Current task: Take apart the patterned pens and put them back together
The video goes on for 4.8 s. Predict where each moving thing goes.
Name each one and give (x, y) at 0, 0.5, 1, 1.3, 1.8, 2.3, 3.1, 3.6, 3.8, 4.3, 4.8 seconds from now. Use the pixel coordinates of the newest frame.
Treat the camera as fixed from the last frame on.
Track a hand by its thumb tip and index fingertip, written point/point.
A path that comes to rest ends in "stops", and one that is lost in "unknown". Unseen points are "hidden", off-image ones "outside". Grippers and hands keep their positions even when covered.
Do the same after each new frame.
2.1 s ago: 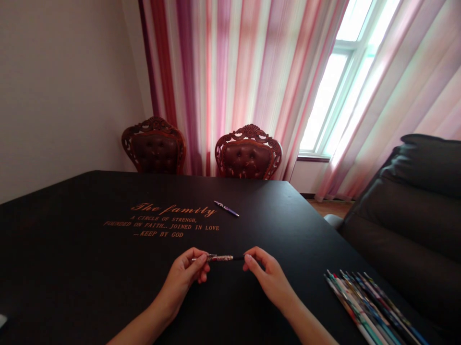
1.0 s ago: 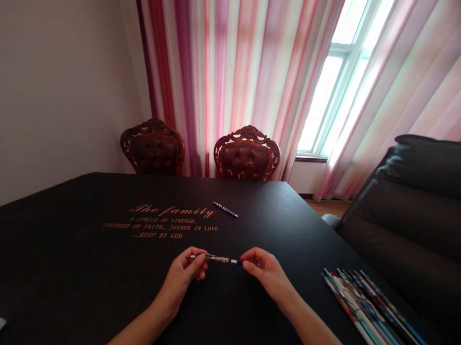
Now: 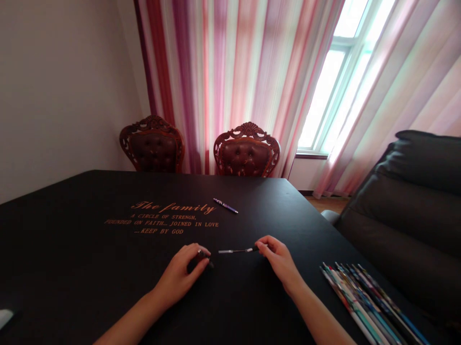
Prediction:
black pen grip with silver tip: (256, 248) (254, 251) (235, 256) (230, 265) (230, 269) (230, 270) (229, 271) (225, 271) (226, 269) (223, 278) (224, 278)
thin pen ink refill: (233, 251) (229, 256) (219, 258) (228, 256) stops
left hand: (207, 261)/(212, 259) (200, 258)/(202, 255) (211, 261)/(215, 255) (218, 268)/(217, 273) (221, 269)/(217, 279) (222, 272)/(217, 281) (223, 273)/(218, 281) (223, 274)/(222, 271) (221, 272)/(227, 263) (218, 281)/(233, 270) (219, 281)/(232, 275)
right hand: (257, 242)/(256, 247) (255, 245)/(256, 249) (242, 257)/(238, 254) (234, 269)/(232, 265) (234, 272)/(232, 269) (233, 274)/(232, 269) (230, 276)/(229, 271) (227, 277)/(228, 268) (231, 271)/(233, 268) (230, 281)/(231, 277) (230, 280)/(231, 276)

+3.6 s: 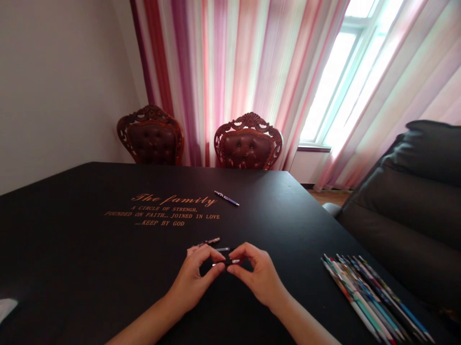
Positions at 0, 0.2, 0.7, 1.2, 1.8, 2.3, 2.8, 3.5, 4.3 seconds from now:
black pen grip with silver tip: (227, 263) (228, 261) (225, 270) (226, 270) (226, 269) (235, 257) (227, 274) (230, 275) (230, 269)
left hand: (224, 265)/(224, 263) (223, 264)/(229, 255) (220, 273)/(235, 261) (221, 274)/(234, 267) (222, 271)/(231, 268) (225, 269)/(225, 270) (228, 278)/(227, 278) (230, 282)/(228, 283) (219, 268)/(217, 269)
right hand: (229, 268)/(230, 260) (233, 262)/(235, 259) (233, 273)/(233, 269) (232, 272)/(233, 268) (230, 272)/(231, 267) (236, 263)/(235, 254) (226, 276)/(231, 273) (233, 276)/(242, 273) (249, 260)/(259, 260)

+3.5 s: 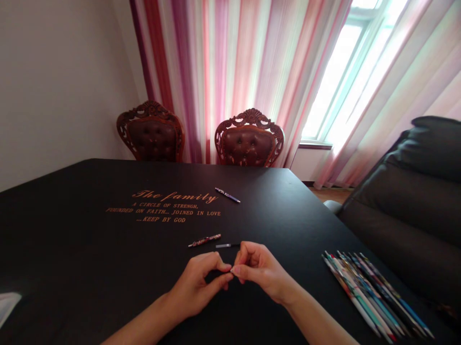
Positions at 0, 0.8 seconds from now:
left hand: (230, 278)/(228, 279) (220, 264)/(218, 266)
right hand: (234, 272)/(243, 269) (250, 256)/(260, 256)

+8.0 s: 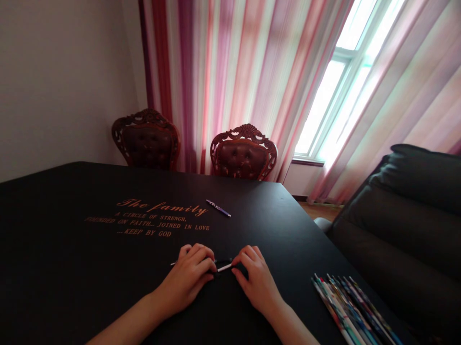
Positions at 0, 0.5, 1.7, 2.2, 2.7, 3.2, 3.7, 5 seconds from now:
black pen grip with silver tip: (224, 267) (221, 264) (221, 261) (221, 263) (221, 267) (219, 270) (219, 271) (216, 275)
left hand: (209, 273)/(216, 275) (209, 263)/(210, 259) (211, 264)/(210, 263) (213, 265)/(211, 265) (214, 270)/(212, 270) (213, 270)/(212, 270) (215, 272)/(212, 272) (219, 277)/(214, 278)
right hand: (238, 269)/(234, 268) (238, 267)/(234, 269) (236, 262)/(236, 261) (234, 263)/(234, 264) (231, 267)/(231, 269) (227, 270)/(228, 273) (224, 272)/(226, 275) (217, 276)/(220, 279)

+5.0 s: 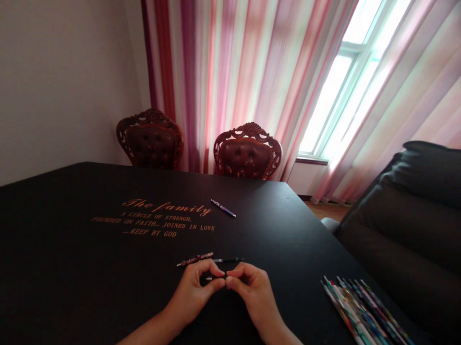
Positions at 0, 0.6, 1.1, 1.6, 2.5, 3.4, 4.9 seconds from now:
black pen grip with silver tip: (224, 277) (254, 247) (261, 246) (261, 251) (256, 253) (241, 260) (249, 255)
left hand: (227, 279)/(222, 281) (216, 268)/(221, 260) (212, 262)/(217, 264) (212, 261)/(213, 262) (213, 261)/(213, 263) (220, 271)/(217, 247) (210, 259)/(211, 259)
right hand: (225, 279)/(229, 282) (261, 250)/(260, 248) (268, 249)/(263, 246) (267, 250)/(265, 248) (263, 253)/(262, 250) (249, 263)/(247, 256) (256, 257)/(254, 252)

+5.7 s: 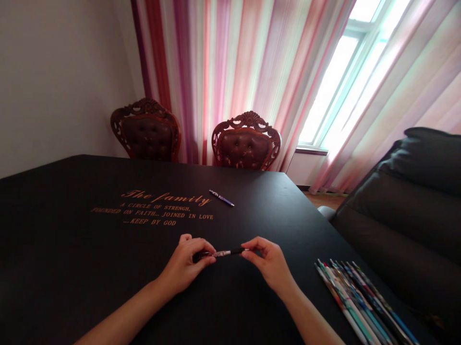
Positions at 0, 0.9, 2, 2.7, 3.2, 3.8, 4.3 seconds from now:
patterned pen barrel: (213, 254) (214, 253) (213, 253) (219, 236) (215, 236) (225, 234) (318, 279)
black pen grip with silver tip: (237, 250) (235, 253) (235, 252) (246, 240) (240, 244) (249, 243) (339, 312)
left hand: (216, 258)/(214, 257) (215, 258)/(214, 256) (217, 257)/(215, 256) (200, 228)/(215, 228) (200, 228)/(213, 229) (198, 226)/(217, 228) (206, 232)/(219, 233)
right hand: (242, 252)/(243, 248) (243, 249)/(246, 262) (240, 255)/(241, 256) (251, 241)/(248, 243) (244, 245)/(244, 250) (255, 248)/(254, 249) (345, 322)/(349, 329)

